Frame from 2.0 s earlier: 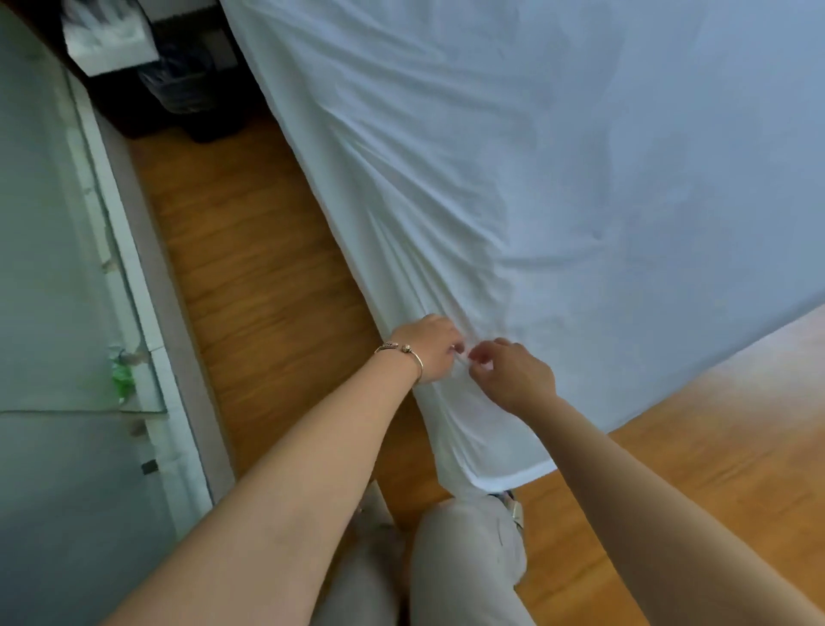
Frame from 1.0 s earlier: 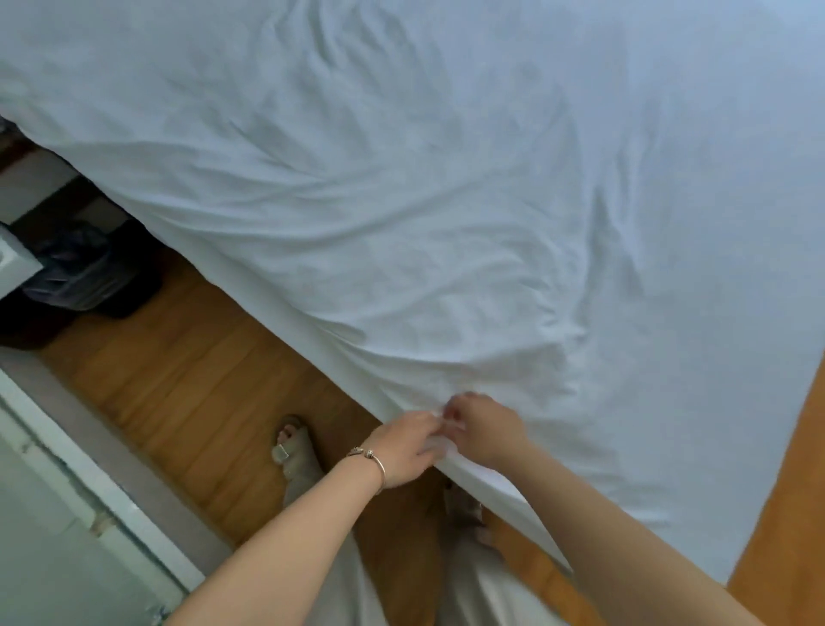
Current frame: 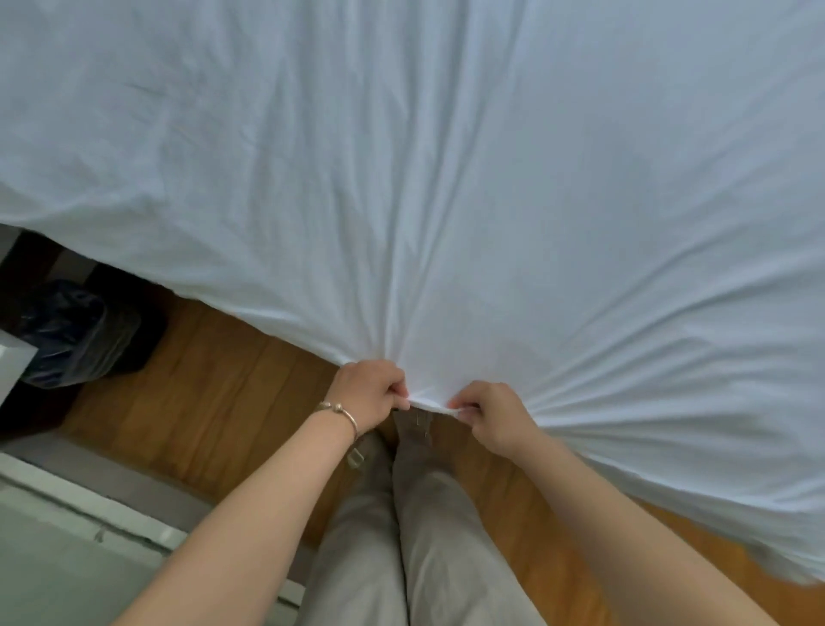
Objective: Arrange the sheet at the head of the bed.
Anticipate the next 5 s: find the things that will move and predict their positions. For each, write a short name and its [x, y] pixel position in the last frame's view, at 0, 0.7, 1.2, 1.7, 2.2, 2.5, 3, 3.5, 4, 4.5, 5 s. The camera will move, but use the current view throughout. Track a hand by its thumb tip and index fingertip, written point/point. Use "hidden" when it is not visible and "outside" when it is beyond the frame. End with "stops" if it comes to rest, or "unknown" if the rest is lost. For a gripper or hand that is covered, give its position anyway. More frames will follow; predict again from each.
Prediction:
white bed sheet: [438, 194] [311, 57] [233, 74] [226, 81] [101, 20] [44, 19] outside outside outside outside outside
left hand: [409, 396]/[404, 391] [216, 330]/[240, 298] [160, 287]/[160, 267] [158, 293]/[158, 297] outside/[28, 192] outside outside outside outside outside outside
right hand: [465, 413]/[450, 410] [268, 316]/[279, 278] [262, 328]/[260, 301] [226, 315]/[244, 318] [43, 234]/[72, 195] [43, 218]/[57, 222] outside outside outside outside outside

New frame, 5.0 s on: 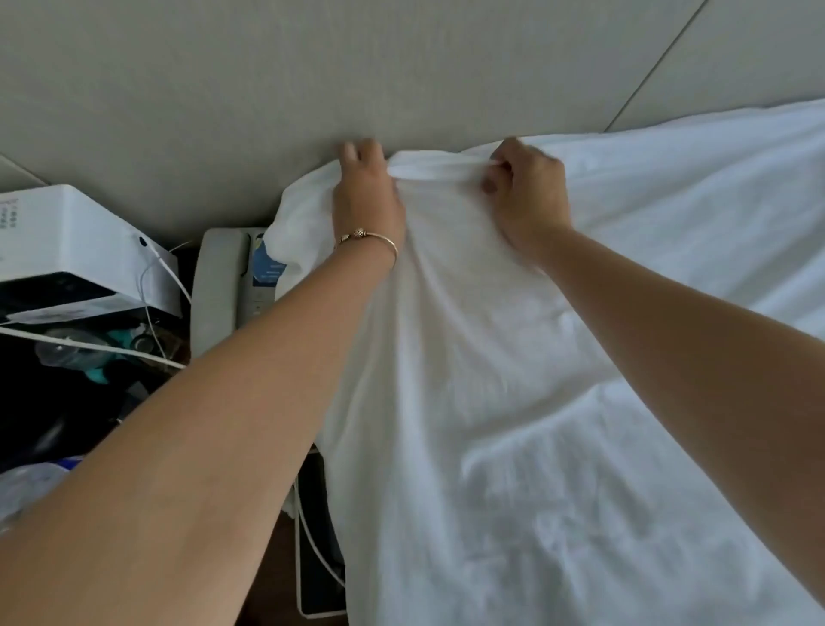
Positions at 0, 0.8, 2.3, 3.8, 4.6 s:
white bed sheet: [554, 387] [698, 438] outside outside hidden
left hand: [380, 182]/[371, 161] [540, 414]/[546, 356] outside unknown
right hand: [500, 173]/[494, 165] [573, 392]/[587, 344] outside unknown

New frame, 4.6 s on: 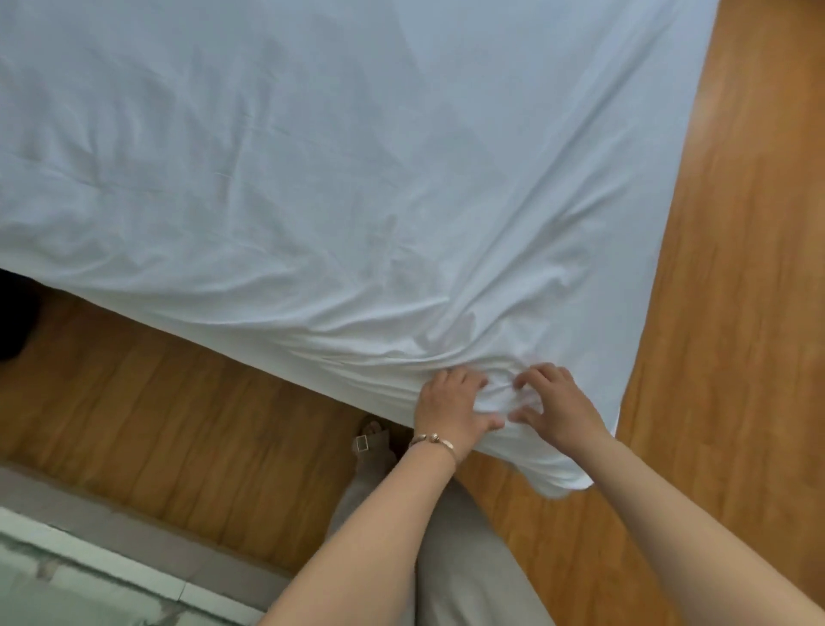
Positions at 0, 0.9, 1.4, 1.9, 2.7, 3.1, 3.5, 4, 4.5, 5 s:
white bed sheet: [374, 181] [473, 235] [486, 275] [490, 246] [527, 182] [521, 176] [563, 135] [577, 109] [606, 31] outside
left hand: [504, 410]/[488, 378] [583, 461]/[570, 436] [572, 441]/[564, 440] [588, 483]/[584, 480] [657, 281]/[643, 253] [665, 243]/[657, 250] [658, 258]/[666, 261] [673, 206]/[663, 220] [734, 80]/[716, 64] [724, 11]/outside
right hand: [509, 410]/[516, 388] [595, 454]/[589, 424] [593, 444]/[596, 433] [614, 458]/[613, 458] [686, 220]/[651, 204] [673, 199]/[675, 192] [680, 183]/[668, 194] [694, 133]/[669, 134] [732, 44]/[701, 25] [728, 1]/outside

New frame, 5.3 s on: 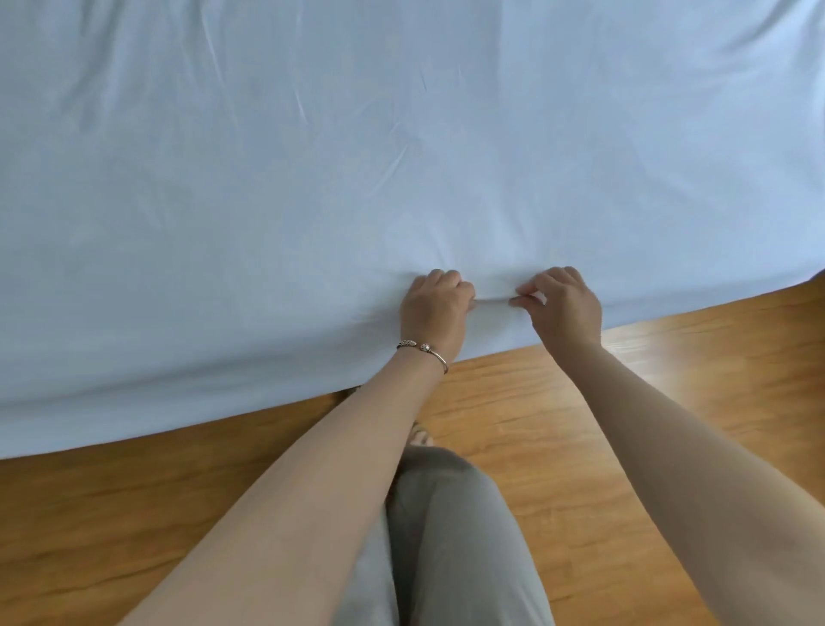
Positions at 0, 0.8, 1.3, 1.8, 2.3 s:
white bed sheet: [387, 181] [475, 133] [512, 147] [576, 124] [614, 88]
left hand: [459, 319]/[461, 312] [514, 310]/[506, 292] [553, 305]/[557, 304] [668, 313]/[675, 277] [802, 292]/[794, 280]
right hand: [514, 299]/[522, 295] [578, 296]/[572, 270] [585, 305]/[587, 303] [745, 294]/[730, 277] [820, 242]/[808, 242]

